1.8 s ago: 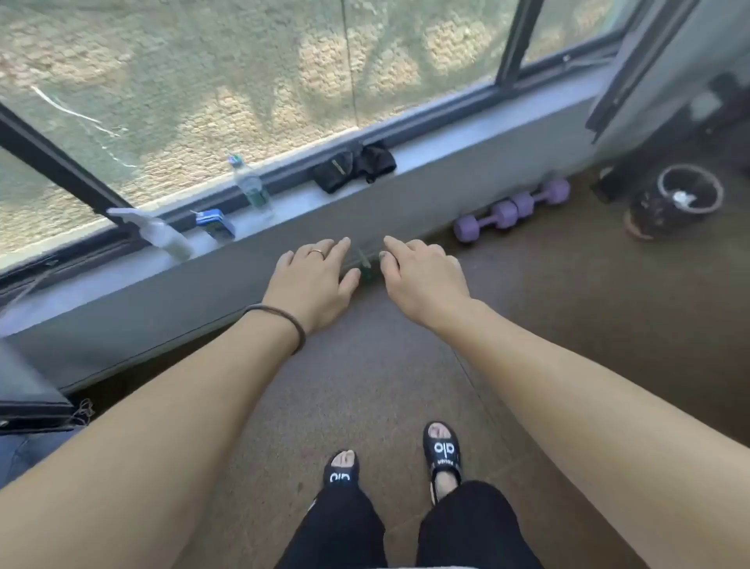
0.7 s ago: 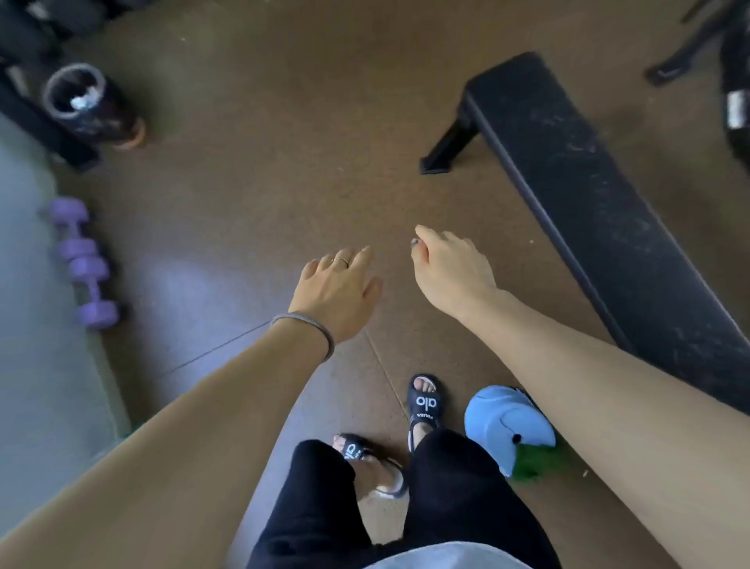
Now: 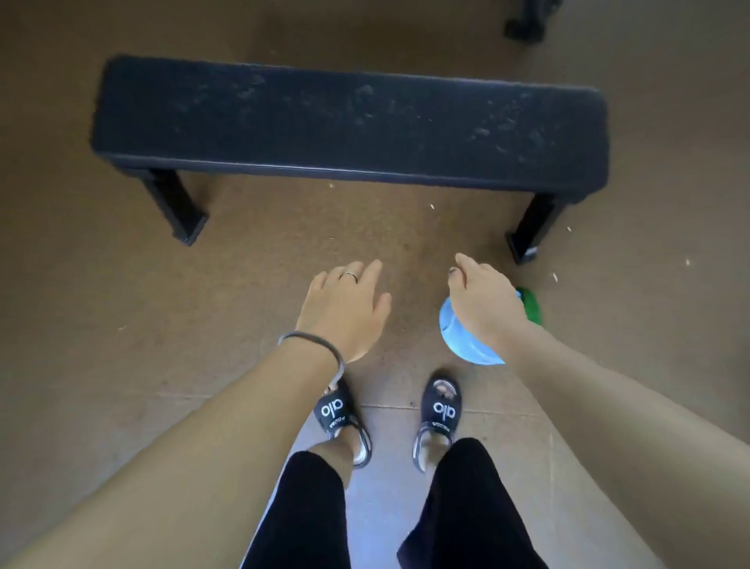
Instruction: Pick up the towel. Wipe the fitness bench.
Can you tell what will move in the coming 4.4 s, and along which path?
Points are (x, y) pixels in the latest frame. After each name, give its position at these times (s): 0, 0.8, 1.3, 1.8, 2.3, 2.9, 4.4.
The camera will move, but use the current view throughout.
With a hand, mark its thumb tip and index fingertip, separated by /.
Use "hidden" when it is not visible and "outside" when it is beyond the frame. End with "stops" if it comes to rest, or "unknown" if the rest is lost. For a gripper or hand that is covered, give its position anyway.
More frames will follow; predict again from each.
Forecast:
green towel: (530, 307) (528, 310) (548, 280) (528, 157) (524, 146) (523, 142) (581, 146)
left hand: (385, 287)/(376, 253) (485, 286)/(484, 266) (514, 234)/(516, 211) (496, 153)/(497, 133) (484, 154)/(485, 138) stops
right hand: (458, 268)/(457, 261) (509, 309)/(530, 303) (572, 270)/(566, 268) (525, 166)/(531, 153) (506, 147)/(511, 130) (504, 153)/(512, 133) (564, 145)/(583, 132)

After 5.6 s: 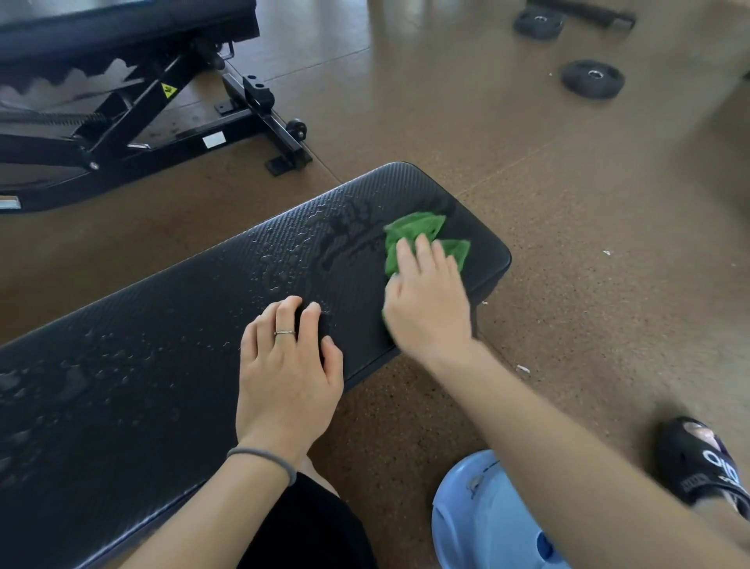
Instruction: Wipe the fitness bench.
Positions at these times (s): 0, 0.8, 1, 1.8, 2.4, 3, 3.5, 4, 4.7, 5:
green towel: (422, 249) (373, 263) (374, 221) (302, 248) (372, 219) (378, 242) (377, 258) (412, 246) (397, 279) (410, 280)
left hand: (320, 338)/(305, 313) (320, 339)/(305, 312) (319, 336)/(304, 309) (319, 339)/(304, 319) (320, 340)/(304, 313) (319, 340)/(304, 312) (322, 338)/(304, 312) (323, 337)/(306, 312) (352, 317)/(324, 272) (341, 257)/(370, 255)
right hand: (397, 271)/(407, 237) (363, 269)/(356, 235) (361, 218)/(362, 192) (295, 254)/(274, 228) (357, 236)/(358, 204) (369, 259)/(365, 227) (378, 323)/(375, 271) (450, 196)/(426, 221) (366, 251)/(377, 245) (413, 232)/(416, 211)

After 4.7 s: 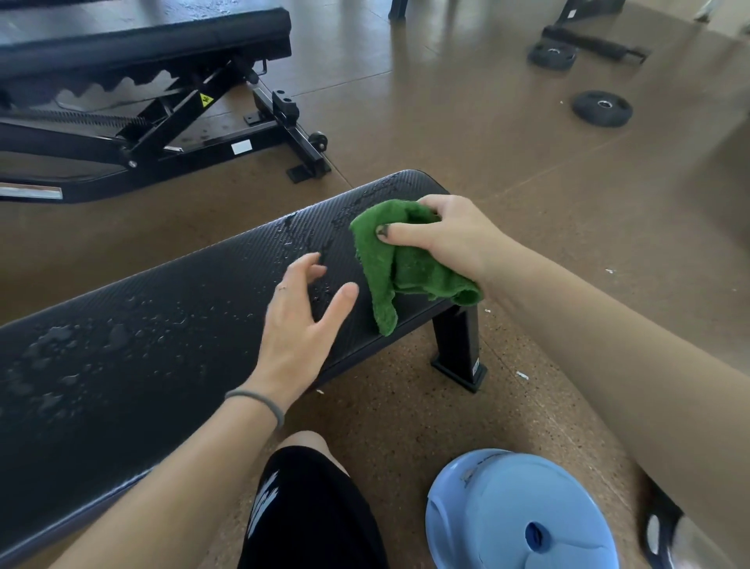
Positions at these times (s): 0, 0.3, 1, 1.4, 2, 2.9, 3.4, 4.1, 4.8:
green towel: (404, 260) (416, 262) (397, 247) (350, 241) (377, 205) (448, 241) (437, 241) (400, 278) (365, 222)
left hand: (364, 291)/(341, 256) (358, 240)/(382, 240) (334, 295)/(323, 274) (325, 304)/(318, 286) (327, 302)/(319, 287) (331, 300)/(321, 287) (326, 308)/(319, 288) stops
right hand: (380, 234)/(389, 231) (420, 219)/(424, 204) (357, 245)/(386, 213) (329, 255)/(328, 223) (348, 207)/(353, 188) (447, 228)/(462, 206) (408, 253)/(418, 225) (385, 296)/(392, 264) (362, 209)/(356, 186)

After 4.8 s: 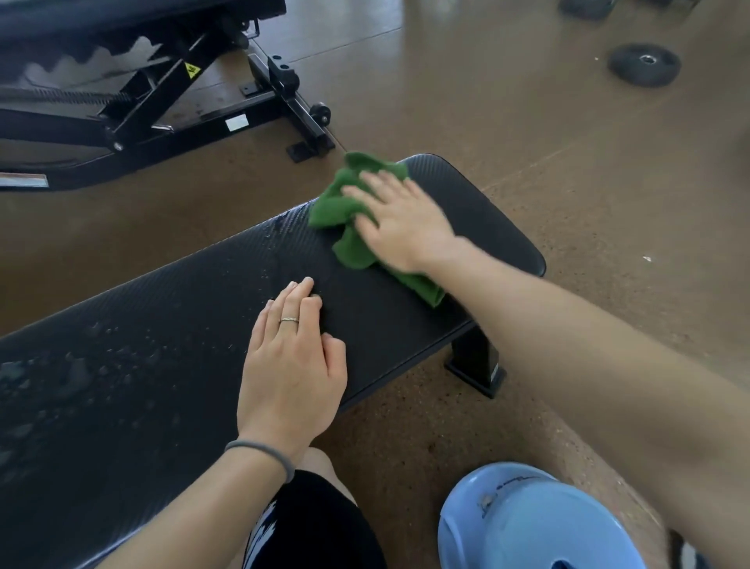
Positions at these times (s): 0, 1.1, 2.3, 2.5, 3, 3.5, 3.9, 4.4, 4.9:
green towel: (369, 221) (431, 289) (394, 305) (428, 261) (377, 289) (240, 343) (220, 335) (283, 246) (206, 311)
left hand: (322, 333)/(315, 307) (324, 335)/(315, 304) (316, 332)/(310, 301) (313, 328)/(306, 303) (186, 398)/(165, 358) (166, 419)/(157, 378) (173, 422)/(160, 382) stops
right hand: (365, 207)/(358, 177) (405, 308)/(428, 271) (379, 328)/(378, 280) (417, 259)/(426, 221) (344, 296)/(362, 252) (224, 361)/(234, 308) (200, 359)/(208, 306) (268, 218)/(284, 207) (173, 321)/(184, 274)

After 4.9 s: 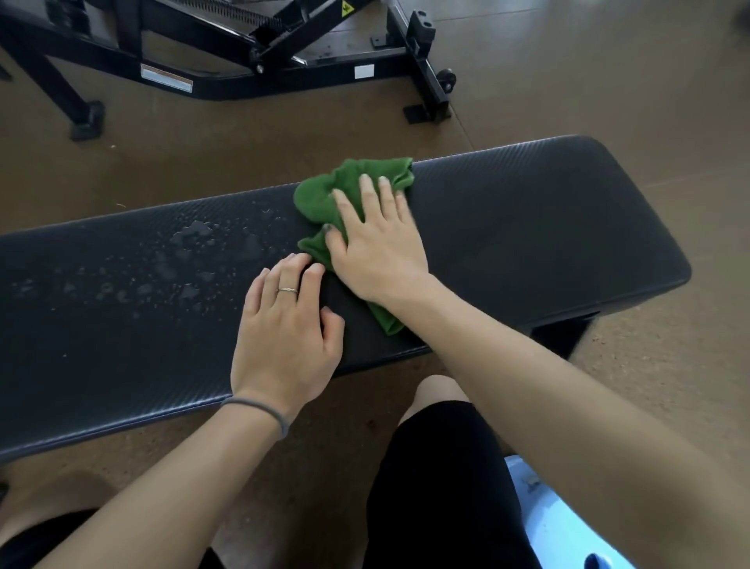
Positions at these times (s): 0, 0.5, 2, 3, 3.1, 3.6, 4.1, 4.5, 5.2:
green towel: (355, 225) (412, 226) (499, 255) (297, 309) (280, 314) (268, 245) (222, 258) (296, 226) (263, 261)
left hand: (319, 308)/(310, 271) (321, 307)/(312, 271) (322, 307)/(314, 271) (129, 310)/(128, 286) (133, 313)/(131, 287) (128, 315)/(130, 287) (127, 316)/(129, 283) (119, 320)/(127, 289) (123, 315)/(129, 287)
right hand: (333, 225)/(343, 188) (389, 238)/(401, 198) (474, 244)/(484, 205) (251, 332)/(272, 276) (236, 342)/(254, 285) (224, 226)/(234, 186) (176, 246)/(176, 208) (273, 184)/(292, 169) (229, 248)/(230, 206)

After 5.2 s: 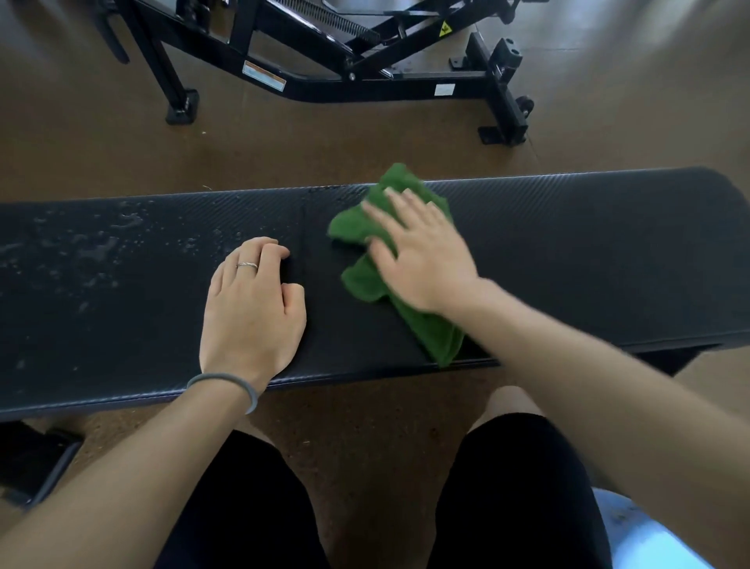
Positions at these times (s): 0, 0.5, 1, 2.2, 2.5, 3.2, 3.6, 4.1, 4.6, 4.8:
green towel: (398, 252) (386, 293) (425, 282) (352, 295) (324, 258) (416, 223) (299, 268) (280, 254) (214, 294) (222, 247)
left hand: (281, 284)/(280, 260) (279, 289)/(280, 263) (278, 289)/(279, 264) (218, 278)/(213, 249) (220, 298)/(217, 269) (213, 302)/(216, 270) (214, 304)/(217, 270) (85, 304)/(92, 280) (87, 323)/(91, 302) (86, 324)/(92, 300)
right hand: (375, 235)/(374, 197) (350, 294)/(362, 249) (391, 292)/(407, 245) (326, 321)/(323, 270) (289, 241)/(284, 203) (402, 181)/(417, 178) (259, 266)/(276, 220) (237, 239)/(251, 199) (175, 293)/(188, 244) (180, 221)/(198, 185)

